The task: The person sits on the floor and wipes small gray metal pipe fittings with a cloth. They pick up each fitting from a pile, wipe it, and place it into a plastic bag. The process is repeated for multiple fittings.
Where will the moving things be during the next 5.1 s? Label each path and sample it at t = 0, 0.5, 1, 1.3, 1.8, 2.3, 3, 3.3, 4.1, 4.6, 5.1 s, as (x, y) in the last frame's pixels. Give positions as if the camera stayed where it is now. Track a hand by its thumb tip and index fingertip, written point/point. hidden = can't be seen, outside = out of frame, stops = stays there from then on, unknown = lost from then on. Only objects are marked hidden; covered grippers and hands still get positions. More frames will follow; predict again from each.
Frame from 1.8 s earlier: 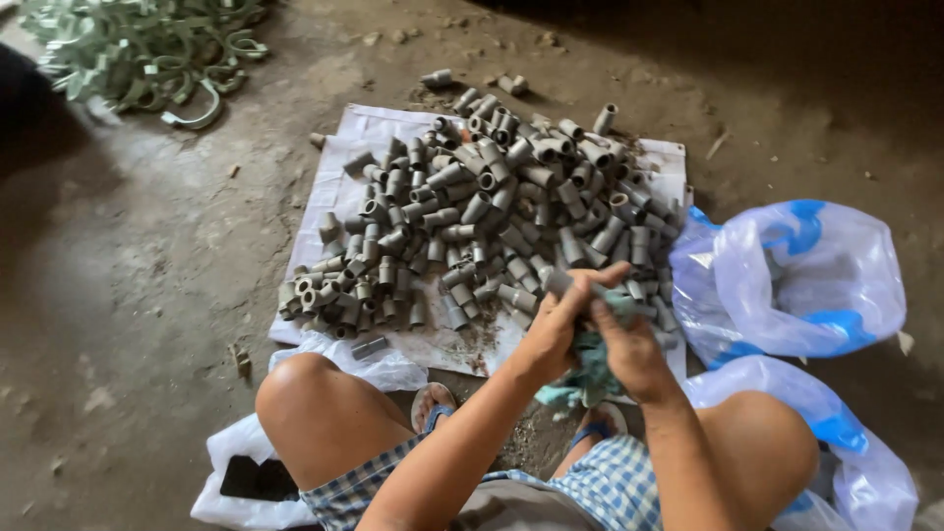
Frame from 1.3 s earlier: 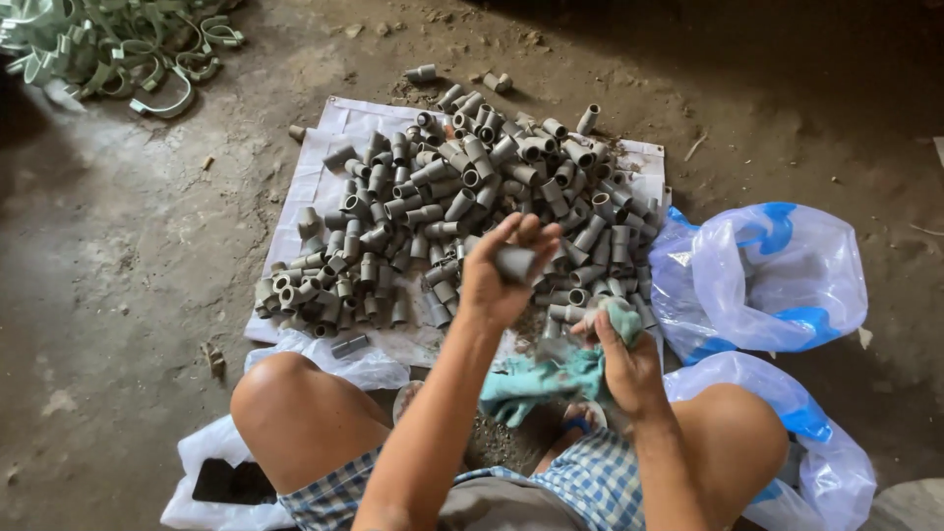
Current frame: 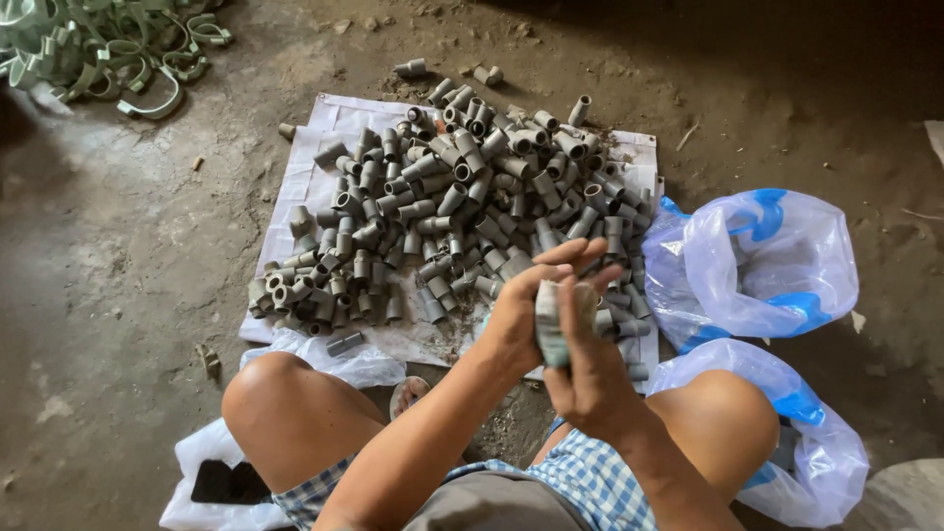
teal and beige wiping cloth: (555, 324) (574, 331) (558, 340) (570, 311) (550, 349) (540, 344) (554, 335) (559, 311) (594, 335) (594, 344) (607, 338)
gray pipe fitting: (577, 299) (547, 292) (537, 282) (542, 278) (542, 279) (543, 292) (517, 268) hidden hidden (561, 324) (568, 329)
left hand: (573, 274)/(594, 243) (579, 282)/(596, 204) (574, 277)/(579, 200) (571, 254)/(553, 206) (560, 262)/(557, 202) (547, 255)/(565, 230) (548, 242)/(561, 254) (554, 240)/(610, 279) (563, 289)/(597, 331) (568, 278)/(588, 291) (601, 364)/(596, 296)
right hand: (552, 357)/(559, 281) (569, 341)/(589, 274) (581, 308)/(572, 282) (579, 312)/(593, 249) (577, 317)/(587, 256) (536, 323)/(555, 285) (564, 323)/(564, 290) (540, 339)/(546, 304) (593, 350)/(617, 272) (579, 325)/(623, 284) (578, 360)/(593, 319)

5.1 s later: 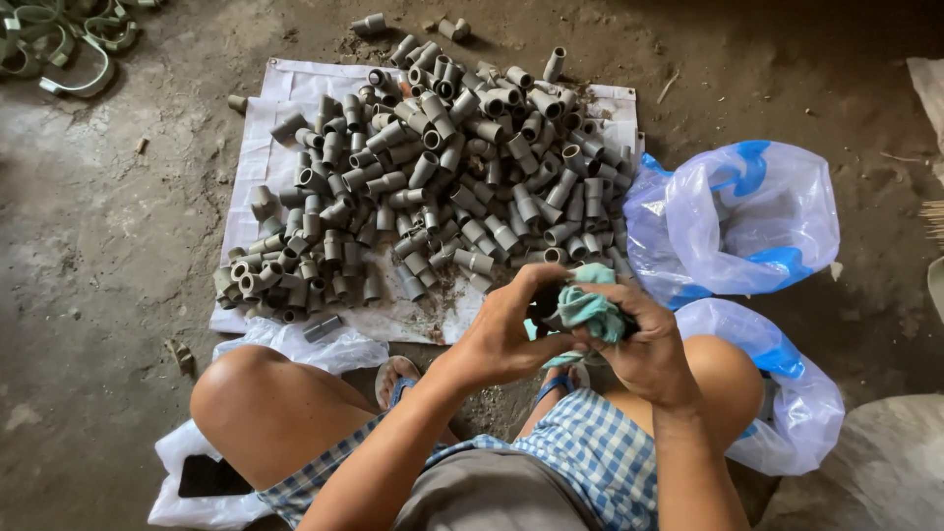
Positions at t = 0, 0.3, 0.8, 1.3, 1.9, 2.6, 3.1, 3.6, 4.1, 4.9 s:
teal and beige wiping cloth: (587, 311) (587, 295) (636, 312) (595, 309) (608, 347) (552, 342) (546, 351) (556, 336) (527, 365) (540, 336)
gray pipe fitting: (546, 305) (563, 328) (535, 289) (548, 359) (543, 344) (557, 305) (548, 323) (529, 285) (519, 299) (523, 285)
left hand: (581, 341)/(574, 269) (582, 355)/(578, 304) (524, 299)/(519, 268) (592, 341)/(582, 331) (584, 312)/(583, 313) (569, 274)/(560, 293) (533, 252)/(526, 291) (558, 256)/(545, 264) (545, 251)/(528, 262) (484, 241)/(536, 274)
right hand: (558, 336)/(572, 293) (568, 299)/(574, 290) (699, 291)/(667, 325) (636, 311)/(623, 280) (635, 315)/(622, 268) (583, 344)/(579, 348) (542, 370)/(547, 358) (527, 350)/(536, 358) (534, 356)/(524, 342) (552, 352)/(544, 343)

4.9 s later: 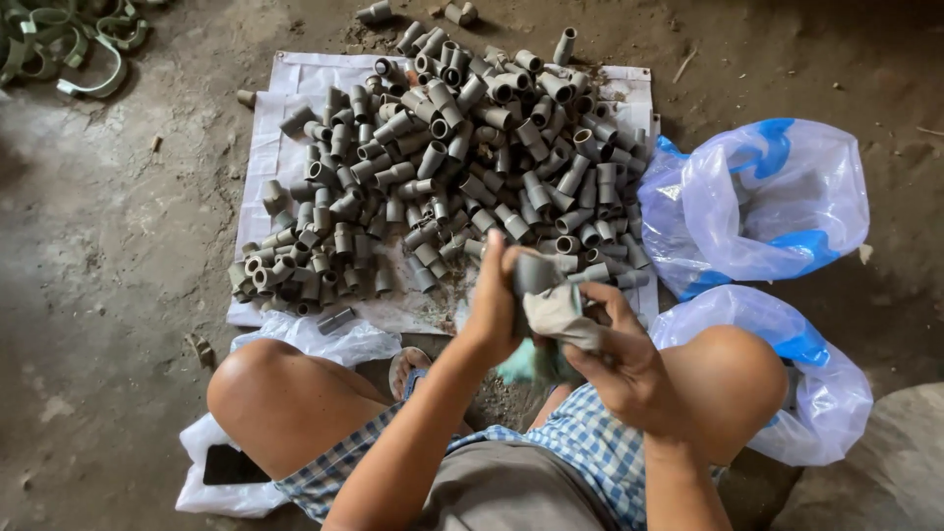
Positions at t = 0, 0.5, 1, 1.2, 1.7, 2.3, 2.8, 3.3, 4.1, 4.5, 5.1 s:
teal and beige wiping cloth: (552, 327) (565, 326) (612, 305) (594, 330) (604, 319) (570, 372) (543, 403) (539, 343) (529, 340) (572, 292) (556, 347)
gray pipe fitting: (534, 276) (536, 285) (539, 294) (548, 297) (558, 314) (561, 338) (542, 332) (536, 275) (517, 252) (551, 263) (535, 282)
left hand: (493, 232)/(547, 264) (544, 274)/(573, 301) (519, 271)/(549, 299) (531, 275)/(555, 323) (543, 274)/(538, 358) (569, 302)/(551, 308) (521, 254)/(524, 295) (540, 242)/(532, 234) (556, 240)/(544, 223) (520, 257)/(556, 231) (579, 282)/(566, 259)
right hand: (564, 343)/(556, 334) (576, 307)/(578, 292) (667, 290)/(634, 303) (582, 328)/(573, 300) (600, 290)/(592, 296) (536, 403)/(553, 363) (544, 404)/(516, 365) (537, 315)/(550, 328) (543, 315)/(544, 307) (584, 287)/(586, 265) (581, 318)/(574, 303)

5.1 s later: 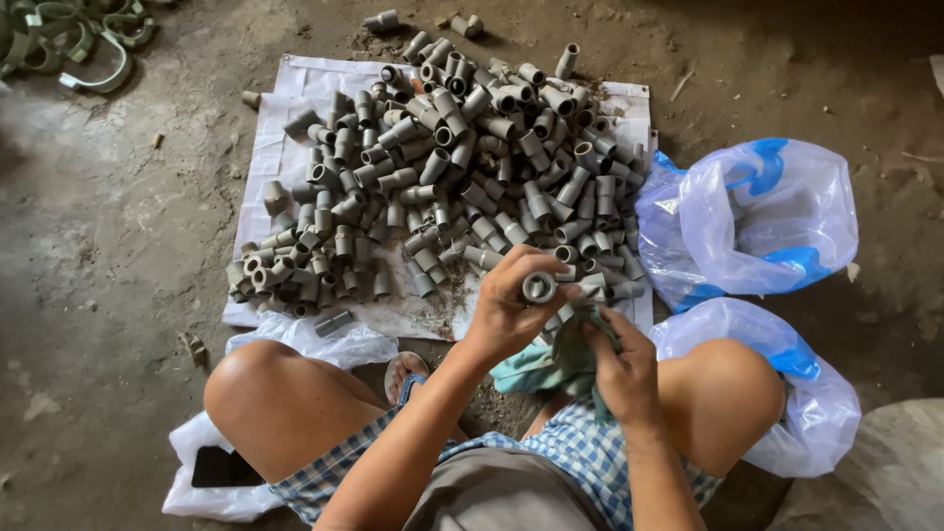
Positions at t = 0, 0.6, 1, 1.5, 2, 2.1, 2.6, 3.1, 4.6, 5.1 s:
teal and beige wiping cloth: (558, 354) (561, 335) (606, 335) (633, 356) (608, 334) (599, 325) (592, 328) (614, 322) (579, 334) (715, 304)
gray pipe fitting: (540, 289) (547, 296) (667, 329) (794, 391) hidden hidden hidden hidden hidden hidden
left hand: (583, 291)/(571, 267) (552, 284)/(560, 272) (628, 390)/(623, 301) (616, 362)/(628, 352) (608, 343)/(589, 343) (589, 339)/(564, 338) (573, 342)/(554, 335) (596, 342)/(565, 328) (573, 327)/(563, 312) (523, 270)/(518, 279)
right hand: (583, 326)/(576, 311) (548, 335)/(575, 292) (678, 328)/(648, 310) (828, 392)/(795, 398) (633, 332)/(623, 326) (615, 335)/(617, 327) (615, 370)/(636, 297) (652, 356)/(643, 330) (569, 363)/(575, 350) (777, 318)/(766, 320)

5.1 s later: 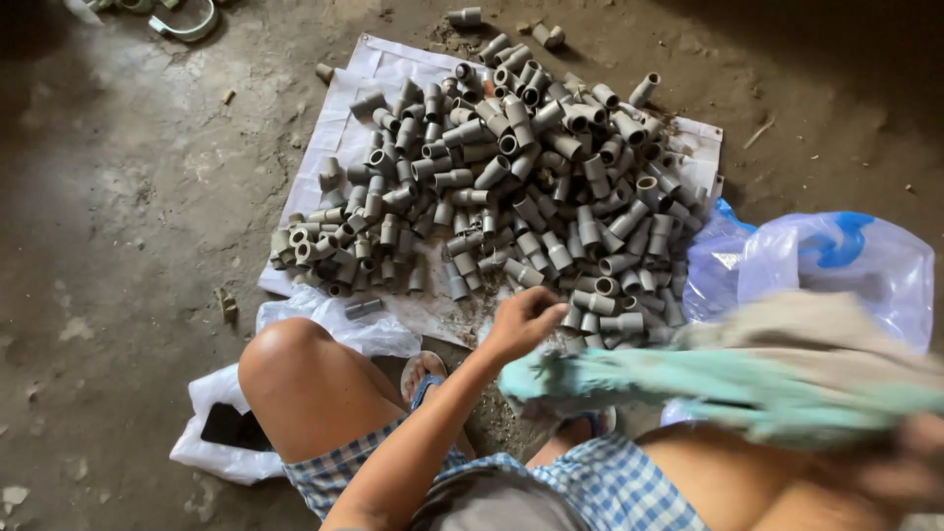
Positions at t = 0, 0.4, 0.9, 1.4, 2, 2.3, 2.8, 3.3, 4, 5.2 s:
teal and beige wiping cloth: (752, 376) (761, 347) (707, 284) (648, 281) (634, 297) (640, 291) (635, 320) (597, 300) (594, 338) (596, 353)
left hand: (566, 307)/(558, 314) (469, 233)/(468, 218) (489, 207)/(477, 191) (616, 226)/(619, 247) (634, 249)/(625, 291) (642, 278)/(627, 292) (582, 246)/(592, 273) (605, 266)/(595, 276) (620, 284)/(601, 293) (613, 317)/(596, 313)
right hand: (819, 406)/(805, 405) (904, 341)/(877, 359) (786, 293)/(757, 262) (668, 265)/(674, 250) (664, 263)/(673, 252) (686, 243)/(669, 257) (618, 268)/(631, 239) (611, 261)/(614, 252) (633, 261)/(624, 274) (611, 293)/(606, 317)

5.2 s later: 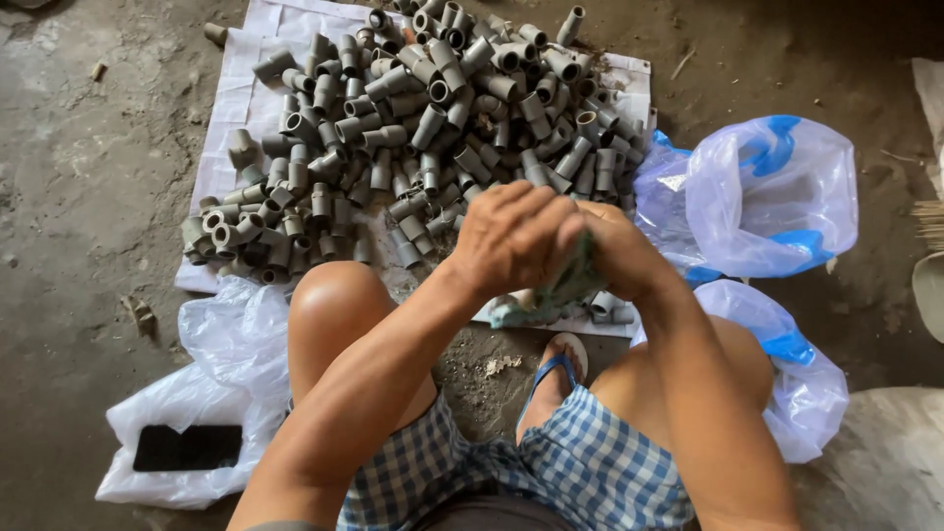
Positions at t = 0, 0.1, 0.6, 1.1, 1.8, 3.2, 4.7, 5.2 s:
teal and beige wiping cloth: (563, 283) (552, 281) (609, 225) (589, 242) (582, 248) (591, 244) (585, 215) (542, 261)
gray pipe fitting: hidden hidden (556, 182) (588, 251) (582, 262) (576, 258) (540, 170) (554, 219)
left hand: (580, 226)/(560, 230) (562, 186)/(548, 219) (510, 136)/(536, 178) (590, 191)/(600, 196) (581, 210)/(586, 222) (586, 195)/(592, 182) (513, 127)/(524, 156) (530, 156)/(542, 187)
right hand: (572, 215)/(569, 243) (589, 201)/(585, 224) (732, 175)/(717, 196) (669, 170)/(652, 185) (607, 194)/(611, 176) (679, 175)/(661, 234) (701, 186)/(660, 197) (554, 255)/(561, 245)

